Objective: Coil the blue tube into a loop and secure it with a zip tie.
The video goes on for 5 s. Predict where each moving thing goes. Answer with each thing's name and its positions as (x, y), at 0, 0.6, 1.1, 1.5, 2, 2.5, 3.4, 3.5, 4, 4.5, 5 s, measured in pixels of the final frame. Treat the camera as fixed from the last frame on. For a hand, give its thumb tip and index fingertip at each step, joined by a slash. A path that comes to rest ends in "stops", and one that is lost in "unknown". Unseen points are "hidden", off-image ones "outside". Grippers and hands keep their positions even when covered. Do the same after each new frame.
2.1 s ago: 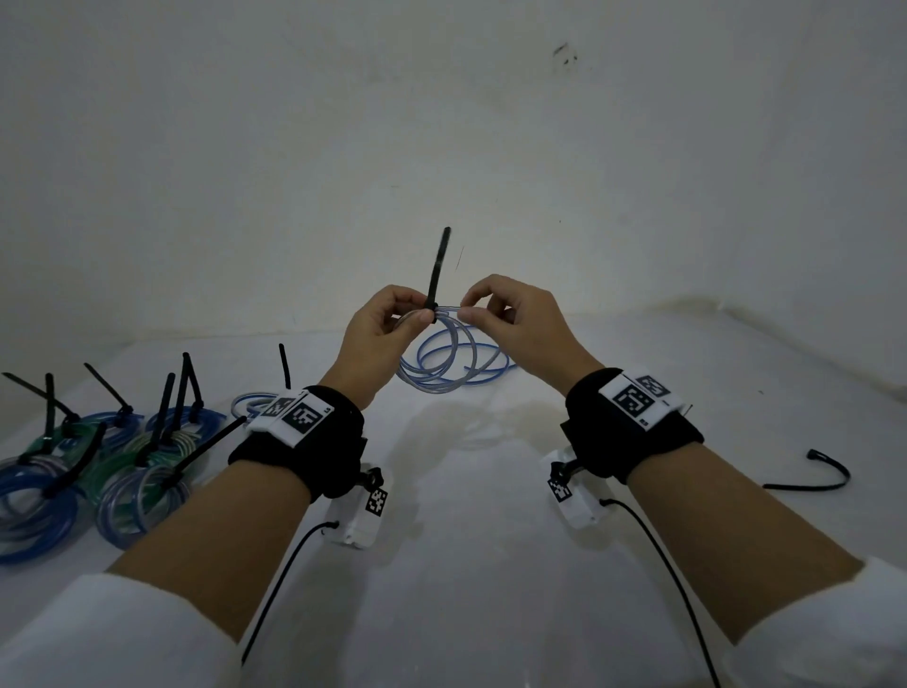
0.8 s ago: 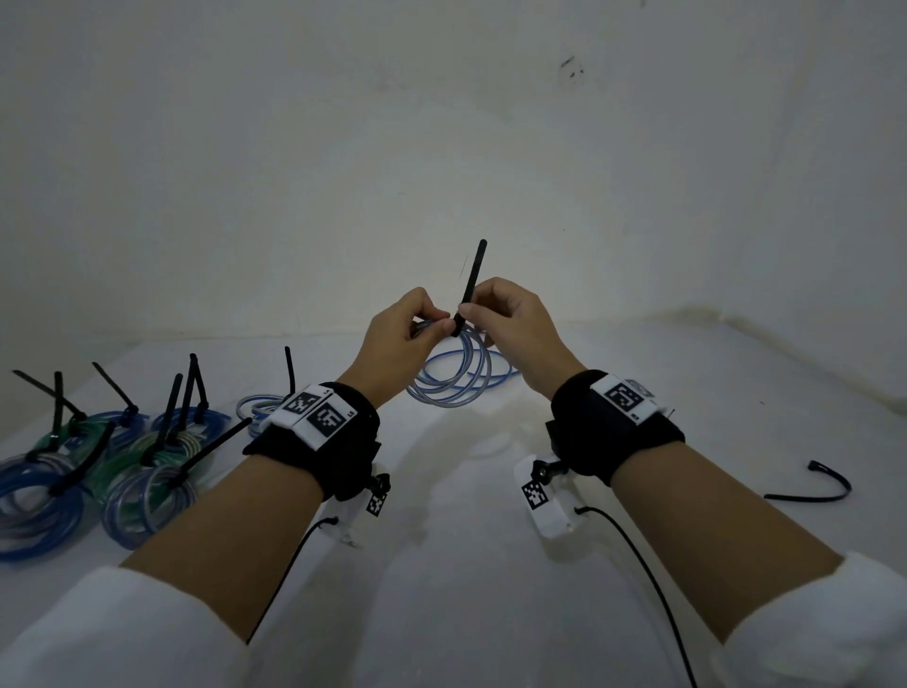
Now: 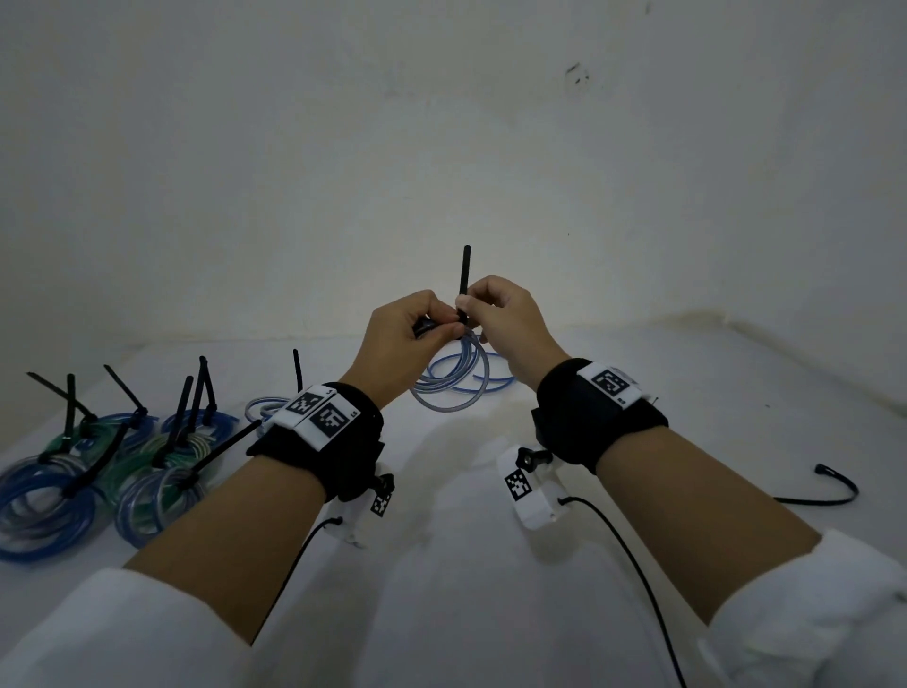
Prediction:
blue tube coil: (449, 370) (450, 373) (439, 378) (398, 355) (322, 376) (273, 415) stops
black zip tie: (465, 284) (464, 288) (454, 293) (360, 305) (317, 312) (273, 358) (331, 360) stops
blue tube: (496, 376) (496, 376) (496, 376) (496, 376) (496, 376) (496, 376) (496, 376) (484, 362) (488, 365) (482, 372) (470, 361)
left hand: (458, 329)/(455, 324) (448, 331)/(448, 316) (439, 332)/(440, 324) (387, 313)/(398, 330) (320, 340)/(328, 331) (270, 388)/(256, 379) (420, 338)/(417, 333) (436, 354)/(434, 347) (457, 372)/(456, 364) (441, 326)/(448, 327) (479, 353)/(456, 370)
right hand: (459, 300)/(464, 306) (458, 299)/(462, 303) (453, 301)/(452, 311) (403, 311)/(407, 343) (350, 348)/(338, 346) (299, 391)/(298, 383) (493, 392)/(479, 374) (504, 399)/(488, 381) (506, 363)/(502, 361) (529, 327)/(523, 326) (523, 294)/(520, 293)

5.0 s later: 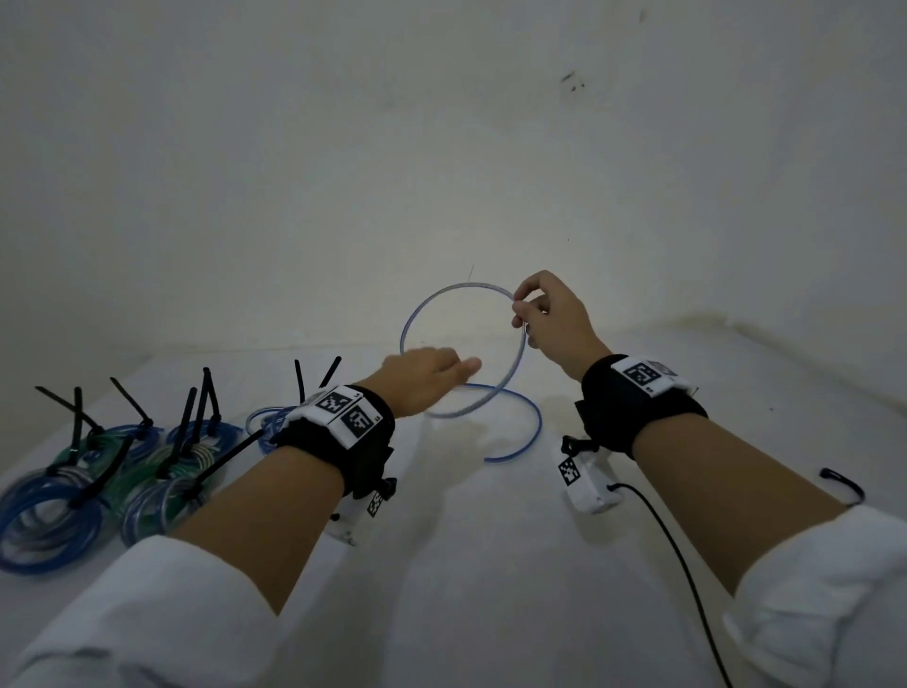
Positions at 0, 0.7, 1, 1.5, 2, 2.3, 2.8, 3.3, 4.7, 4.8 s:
blue tube: (471, 369) (475, 353) (481, 358) (469, 356) (454, 362) (478, 364) (489, 370) (480, 346) (475, 367) (474, 367)
left hand: (478, 361)/(456, 378) (444, 349)/(455, 368) (442, 320)/(454, 337) (428, 284)/(442, 283) (420, 302)/(425, 296) (436, 336)/(443, 339) (461, 357)/(470, 375) (438, 348)/(452, 372) (434, 302)/(443, 314) (439, 299)/(445, 304)
right hand: (521, 302)/(518, 301) (521, 297)/(514, 300) (521, 308)/(511, 316) (492, 365)/(478, 347) (480, 369)/(456, 364) (503, 338)/(505, 338) (492, 346)/(491, 341) (470, 367)/(476, 355) (519, 368)/(514, 362) (507, 370)/(501, 366)

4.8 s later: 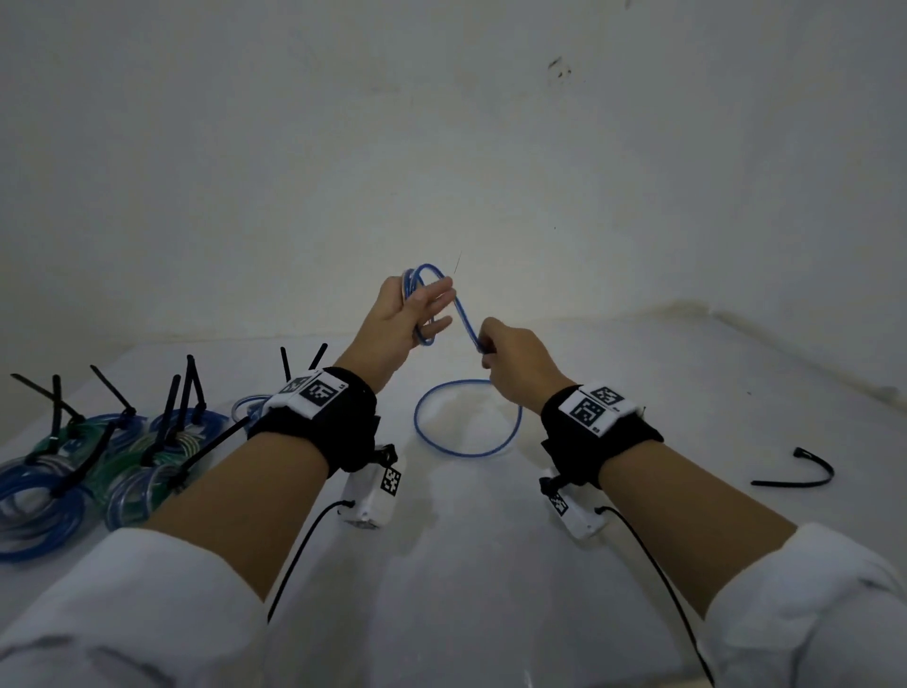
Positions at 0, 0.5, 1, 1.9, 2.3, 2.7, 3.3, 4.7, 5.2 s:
blue tube: (461, 352) (494, 338) (492, 344) (451, 382) (451, 344) (426, 302) (478, 345) (426, 307) (458, 347)
left hand: (425, 284)/(431, 288) (438, 333)/(440, 341) (442, 336)/(448, 349) (456, 333)/(465, 356) (411, 286)/(426, 300) (420, 273)/(418, 268) (454, 345)/(456, 351) (422, 280)/(427, 278) (455, 333)/(457, 349)
right hand: (494, 355)/(488, 352) (481, 338)/(473, 329) (473, 353)/(467, 354) (482, 339)/(478, 349) (529, 357)/(520, 359) (504, 366)/(490, 376) (492, 340)/(490, 336) (508, 367)/(491, 365) (474, 346)/(472, 349)

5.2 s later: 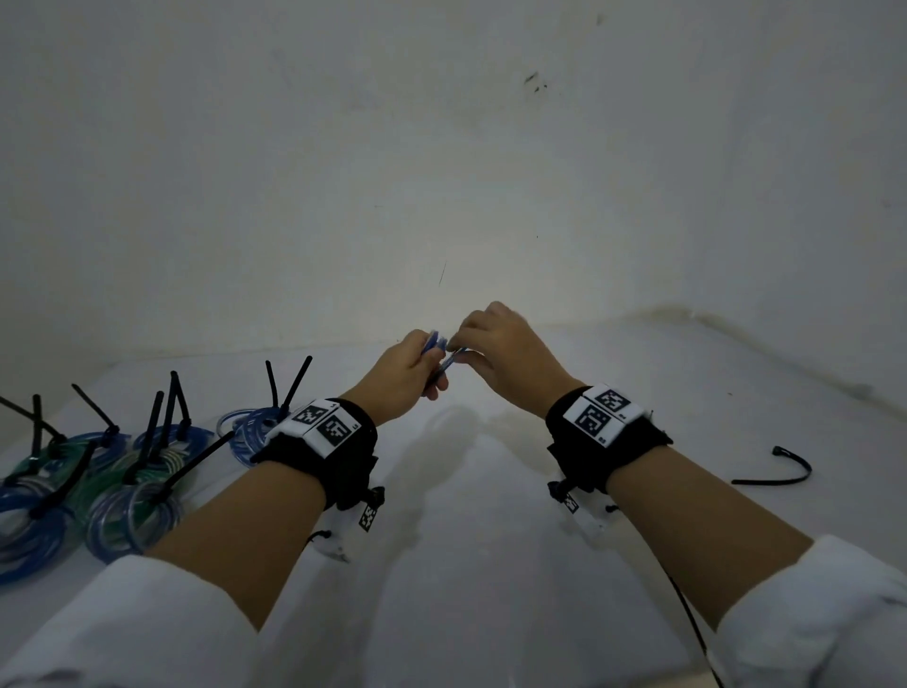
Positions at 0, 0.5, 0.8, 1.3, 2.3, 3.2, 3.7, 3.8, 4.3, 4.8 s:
blue tube: (441, 356) (452, 369) (503, 368) (634, 378) (585, 355) (451, 348) (445, 335) (445, 334) (448, 340) (460, 346)
black zip tie: (789, 472) (789, 472) (789, 472) (789, 472) (659, 352) (476, 299) (459, 296) (459, 298) (457, 305) (472, 314)
left hand: (438, 343)/(440, 358) (450, 335)/(454, 356) (497, 329)/(502, 351) (624, 345)/(630, 367) (571, 324)/(578, 347) (440, 310)/(449, 322) (437, 299)/(441, 298) (438, 297)/(441, 295) (442, 302)/(444, 301) (457, 315)/(460, 316)
right hand: (456, 354)/(455, 357) (465, 345)/(455, 316) (515, 344)/(507, 332) (687, 369)/(682, 362) (646, 355)/(636, 358) (480, 297)/(467, 316) (465, 291)/(459, 301) (464, 295)/(459, 300) (464, 306)/(462, 310) (470, 306)/(466, 302)

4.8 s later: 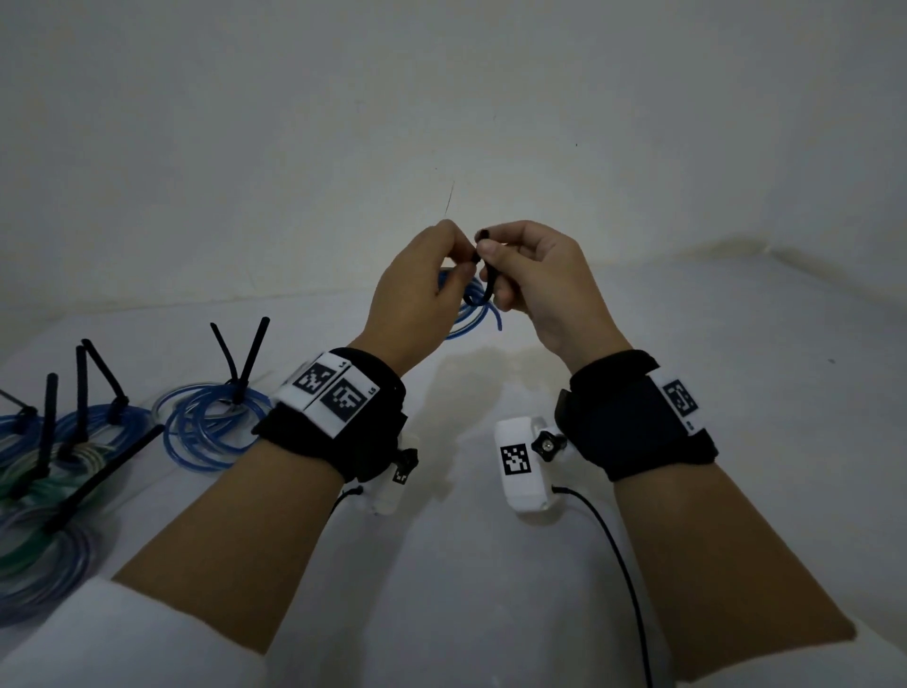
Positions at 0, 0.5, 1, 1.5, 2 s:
blue tube: (469, 305) (478, 346) (468, 367) (313, 356) (223, 417)
black zip tie: (486, 262) (499, 292) (484, 315) (163, 300) (94, 374)
left hand: (464, 260)/(469, 262) (472, 291)/(487, 294) (468, 309)/(470, 321) (289, 257)/(304, 284) (192, 378)/(198, 358)
right hand: (483, 247)/(478, 241) (513, 250)/(513, 255) (501, 267)/(504, 269) (322, 262)/(327, 301) (234, 392)/(230, 386)

